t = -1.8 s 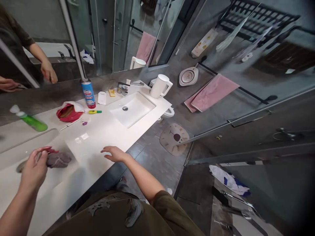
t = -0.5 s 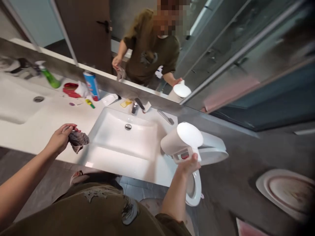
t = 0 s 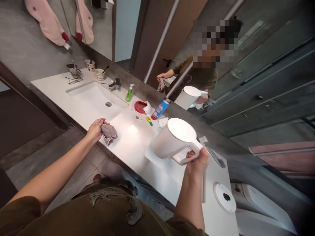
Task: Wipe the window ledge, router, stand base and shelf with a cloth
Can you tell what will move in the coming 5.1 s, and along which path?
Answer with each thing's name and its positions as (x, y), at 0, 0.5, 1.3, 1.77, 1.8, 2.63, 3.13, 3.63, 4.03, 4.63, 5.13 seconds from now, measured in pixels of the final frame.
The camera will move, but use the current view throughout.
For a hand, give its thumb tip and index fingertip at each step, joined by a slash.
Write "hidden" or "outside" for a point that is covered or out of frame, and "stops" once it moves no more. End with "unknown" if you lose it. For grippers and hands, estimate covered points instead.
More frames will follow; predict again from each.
mauve waffle cloth: (109, 133) (91, 103) (83, 87) (85, 85) (85, 85) (111, 83) (116, 81) (115, 79) (103, 83) (98, 89) (92, 99)
white electric kettle: (175, 140) (123, 108) (113, 100) (113, 100) (113, 100) (126, 99) (135, 103) (133, 100) stops
left hand: (107, 119)/(105, 119) (85, 93)/(83, 92) (85, 81)/(84, 82) (87, 80)/(85, 80) (87, 79)/(85, 79) (114, 78)/(114, 77) (118, 77)/(118, 75) (116, 75)/(116, 74) (100, 74)/(103, 78) (90, 84)/(93, 83) (81, 95)/(80, 95)
right hand: (205, 146)/(199, 150) (126, 95)/(128, 103) (108, 87)/(113, 93) (107, 87)/(113, 94) (108, 88)/(114, 94) (130, 94)/(127, 103) (134, 105)/(132, 109) (112, 78)/(120, 82) (108, 82)/(109, 86) (109, 90)/(108, 95) (93, 101)/(93, 108)

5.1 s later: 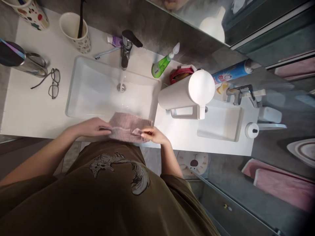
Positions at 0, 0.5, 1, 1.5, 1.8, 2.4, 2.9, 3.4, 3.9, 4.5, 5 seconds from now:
mauve waffle cloth: (129, 127) (129, 127) (124, 119) (117, 132) (118, 131) (119, 91) (117, 101) (117, 99) stops
left hand: (110, 132)/(109, 132) (125, 130)/(122, 131) (107, 117)/(106, 116) (101, 138)/(101, 138) (101, 136)/(101, 136) (97, 91)/(99, 92) (101, 108)/(104, 111) (101, 107)/(104, 110) (102, 109)/(105, 111) (102, 89)/(104, 91) (112, 99)/(114, 95)
right hand: (139, 135)/(140, 137) (125, 125)/(127, 128) (145, 117)/(147, 123) (133, 134)/(134, 135) (133, 134)/(134, 134) (142, 95)/(141, 98) (132, 114)/(131, 114) (133, 112)/(131, 112) (134, 113)/(132, 114) (137, 97)/(135, 99) (124, 101)/(125, 95)

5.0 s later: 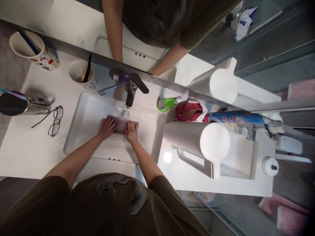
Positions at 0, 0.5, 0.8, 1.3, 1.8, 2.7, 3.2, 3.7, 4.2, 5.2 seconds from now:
left hand: (114, 127)/(116, 122) (116, 126)/(118, 120) (113, 119)/(115, 119) (115, 126)/(118, 122) (119, 126)/(121, 121) (114, 126)/(117, 121) (118, 128)/(121, 123) (118, 120)/(122, 121) stops
right hand: (126, 129)/(128, 122) (127, 127)/(128, 121) (135, 123)/(133, 122) (128, 126)/(130, 122) (125, 127)/(128, 119) (142, 104)/(144, 91) (128, 127)/(130, 120) (109, 126)/(110, 126) (129, 119)/(133, 120) (130, 122)/(130, 122)

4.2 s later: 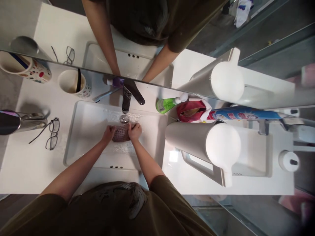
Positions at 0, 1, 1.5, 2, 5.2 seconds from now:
mauve waffle cloth: (121, 132) (123, 132) (120, 129) (122, 134) (120, 154)
right hand: (128, 124)/(133, 124) (130, 127)/(130, 126) (121, 129)/(122, 126) (128, 127)/(130, 126) (113, 163)/(121, 148)

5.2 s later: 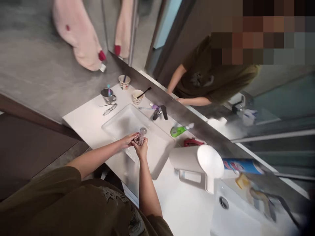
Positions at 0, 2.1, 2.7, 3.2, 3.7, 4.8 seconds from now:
mauve waffle cloth: (139, 139) (88, 34) (103, 4) outside outside outside
left hand: (140, 136)/(140, 136) (86, 27)/(91, 33) outside/(100, 8) outside outside outside
right hand: (133, 141)/(141, 137) (90, 32)/(93, 41) (106, 0)/(109, 6) outside outside outside

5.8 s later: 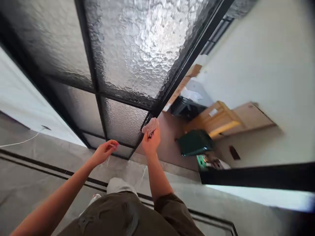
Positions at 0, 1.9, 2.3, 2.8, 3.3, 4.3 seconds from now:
mauve waffle cloth: (151, 126) (57, 90) (99, 137) (137, 148) (117, 143) (102, 139)
black-framed textured glass sliding door: (98, 88) (123, 103) (127, 123) stops
left hand: (119, 145)/(119, 145) (58, 99)/(60, 100) (89, 127)/(90, 130) (110, 147)/(109, 149) (108, 143)/(109, 141) (81, 143)/(82, 143)
right hand: (147, 128)/(150, 123) (59, 91)/(57, 85) (100, 140)/(106, 138) (133, 150)/(136, 147) (113, 142)/(114, 139) (96, 137)/(99, 135)

